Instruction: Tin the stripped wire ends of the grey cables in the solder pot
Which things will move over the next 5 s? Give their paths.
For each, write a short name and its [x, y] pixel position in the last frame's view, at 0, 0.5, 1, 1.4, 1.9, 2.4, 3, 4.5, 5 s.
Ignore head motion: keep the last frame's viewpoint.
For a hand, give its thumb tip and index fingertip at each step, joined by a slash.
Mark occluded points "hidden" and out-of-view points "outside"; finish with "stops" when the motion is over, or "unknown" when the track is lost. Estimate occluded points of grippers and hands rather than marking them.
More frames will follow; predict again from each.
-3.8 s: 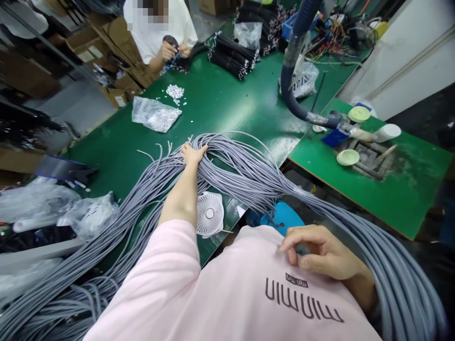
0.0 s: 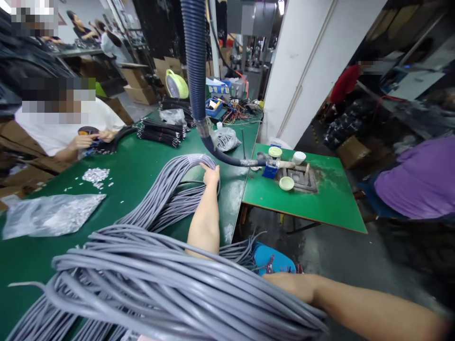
bundle of grey cables: [178, 279] [205, 247] [207, 231] [233, 196] [240, 205] [231, 206] [220, 216] [223, 214] [217, 216]
left hand: [221, 167]/[204, 165] [181, 336]/[218, 260] [161, 211]/[189, 202] [232, 183]/[237, 179] [247, 194]/[250, 194] [249, 192]/[252, 196] [237, 178]/[239, 169] [202, 160]/[198, 158] [218, 173]/[209, 168]

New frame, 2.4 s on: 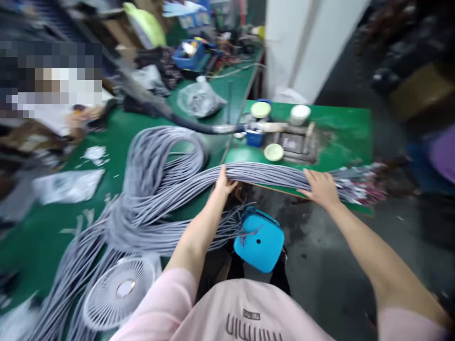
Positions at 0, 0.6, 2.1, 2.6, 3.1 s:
bundle of grey cables: [199, 183] [189, 193] [197, 189] [191, 192] [206, 188]
left hand: [222, 166]/[230, 170] [205, 151]/[207, 139] [173, 130]/[170, 128] [179, 146]/[170, 141] [242, 222]/[236, 205]

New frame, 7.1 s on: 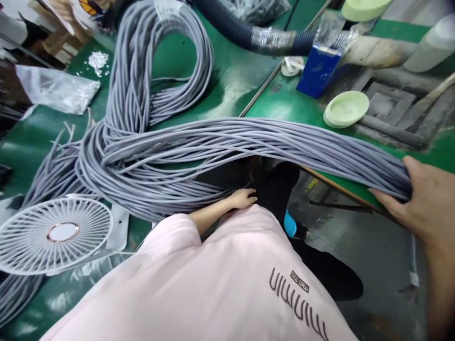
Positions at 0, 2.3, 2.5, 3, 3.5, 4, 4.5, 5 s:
bundle of grey cables: [206, 140] [184, 150] [186, 146] [165, 148] [159, 149] [122, 78] [164, 104] [177, 102]
left hand: [259, 201]/[259, 194] [220, 158]/[220, 158] [220, 153]/[219, 154] [207, 136]/[219, 136] [181, 136]/[188, 131] [172, 51]/[171, 16] [203, 98]/[205, 87] [125, 95]/[138, 89]
right hand: [367, 184]/[403, 158] [331, 167]/[363, 123] [264, 131]/[265, 109] [229, 136]/[233, 138] [233, 143]/[235, 138] [243, 112]/[235, 57] [239, 128]/[238, 92] [240, 128]/[236, 97]

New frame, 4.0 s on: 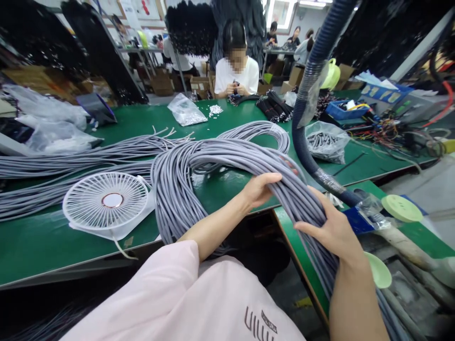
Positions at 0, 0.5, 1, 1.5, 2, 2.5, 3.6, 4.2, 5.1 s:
bundle of grey cables: [242, 156] [242, 167] [246, 174] [255, 151] [258, 156] [267, 159] [287, 176] [345, 215] [332, 229]
left hand: [283, 175]/[290, 158] [269, 182]/[274, 177] [232, 157]/[240, 157] [259, 166]/[260, 158] unknown
right hand: [295, 219]/[308, 186] [278, 214]/[292, 190] [280, 215]/[289, 194] [289, 206]/[302, 192] [288, 204]/[301, 192] [295, 201]/[308, 194] [340, 297]/[364, 288] outside outside

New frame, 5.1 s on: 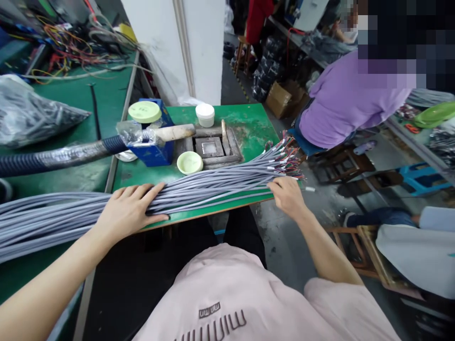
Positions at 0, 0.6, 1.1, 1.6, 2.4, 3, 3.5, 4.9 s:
bundle of grey cables: [107, 210] [88, 217] [103, 217] [84, 221] stops
single grey cable: hidden hidden hidden [242, 195] [230, 225] [221, 222] [216, 231] [210, 220]
left hand: [167, 211]/[165, 184] [160, 217]/[160, 191] [218, 211]/[223, 202] [231, 200]/[232, 199] [227, 216]/[231, 213] [208, 204]/[208, 203] [202, 213]/[205, 213] [202, 204]/[204, 209]
right hand: [272, 188]/[266, 186] [270, 180]/[266, 179] [262, 205]/[257, 202] [254, 198]/[245, 193] [231, 228]/[230, 237] [224, 224]/[219, 226] [220, 231]/[215, 237] [212, 205]/[208, 202]

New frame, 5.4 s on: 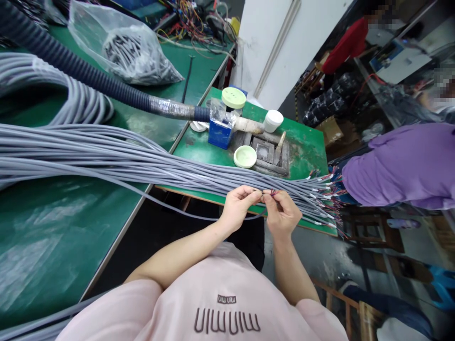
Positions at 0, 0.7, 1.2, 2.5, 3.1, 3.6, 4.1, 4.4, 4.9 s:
single grey cable: [257, 215] [267, 189] [266, 189] [281, 181] [282, 181] [276, 203] [269, 219] [268, 223] [256, 224]
left hand: [262, 193]/[258, 197] [252, 199]/[256, 190] stops
right hand: [267, 195]/[263, 195] [248, 152]/[251, 159] [245, 153]/[248, 158] [270, 149]/[271, 152] [271, 148]/[272, 152] [278, 160]/[280, 162] [273, 187]/[274, 193] [270, 195]/[269, 204] [257, 215]/[250, 220]

